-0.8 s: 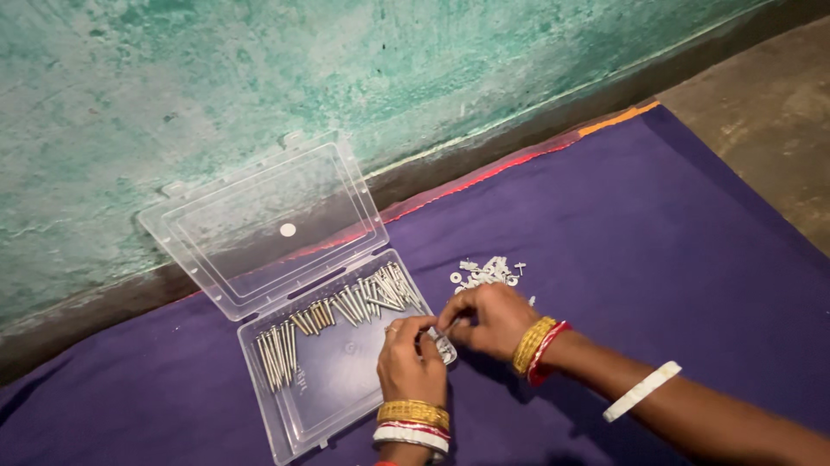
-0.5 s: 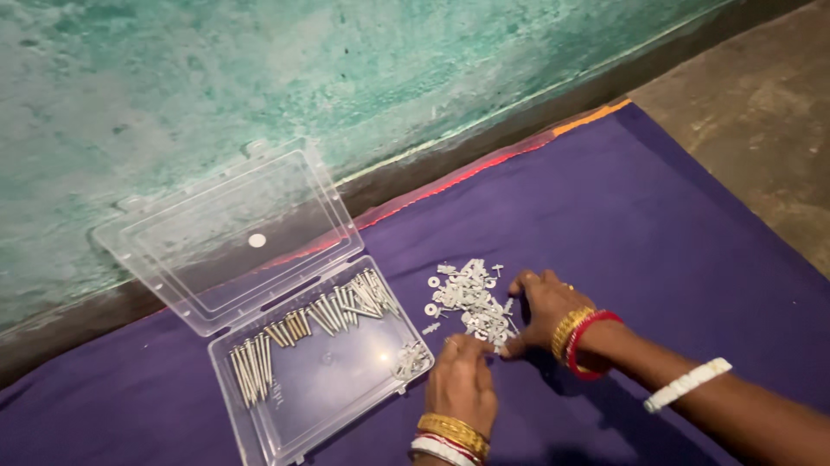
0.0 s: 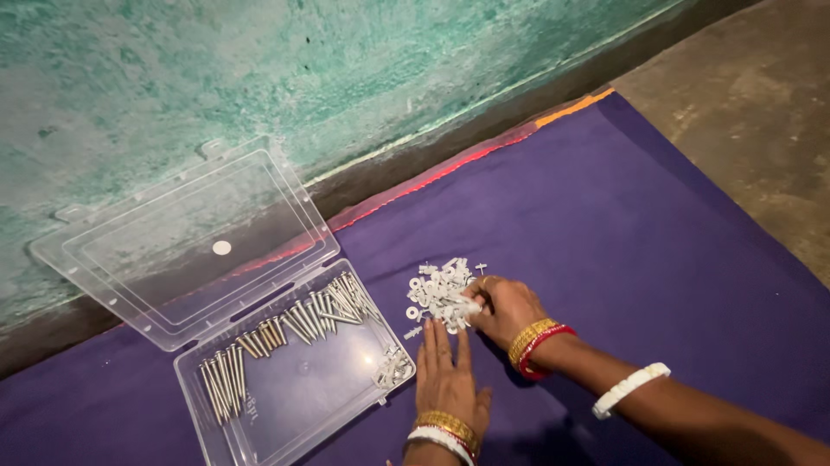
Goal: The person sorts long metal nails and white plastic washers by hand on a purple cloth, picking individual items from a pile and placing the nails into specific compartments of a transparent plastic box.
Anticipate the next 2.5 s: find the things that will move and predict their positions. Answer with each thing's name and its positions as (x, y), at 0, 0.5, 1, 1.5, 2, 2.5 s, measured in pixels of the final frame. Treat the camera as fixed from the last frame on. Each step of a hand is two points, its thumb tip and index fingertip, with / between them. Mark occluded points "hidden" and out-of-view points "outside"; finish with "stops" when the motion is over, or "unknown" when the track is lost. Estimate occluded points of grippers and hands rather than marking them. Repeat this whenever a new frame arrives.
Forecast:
small nail with white washer: (481, 267) (481, 267) (481, 267) (426, 257) (416, 250) hidden
white plastic washer: (412, 312) (412, 312) (412, 312) (405, 314) (397, 316) (390, 318)
left hand: (488, 392)/(454, 328) (488, 384)/(448, 323) (473, 358)/(445, 322) (412, 310)/(396, 290) (398, 288)/(385, 272) (379, 319)/(379, 314)
right hand: (471, 316)/(470, 296) (445, 300)/(437, 285) (457, 293)/(458, 286) (437, 255)/(427, 239) (428, 252)/(435, 241) (413, 291)/(419, 285)

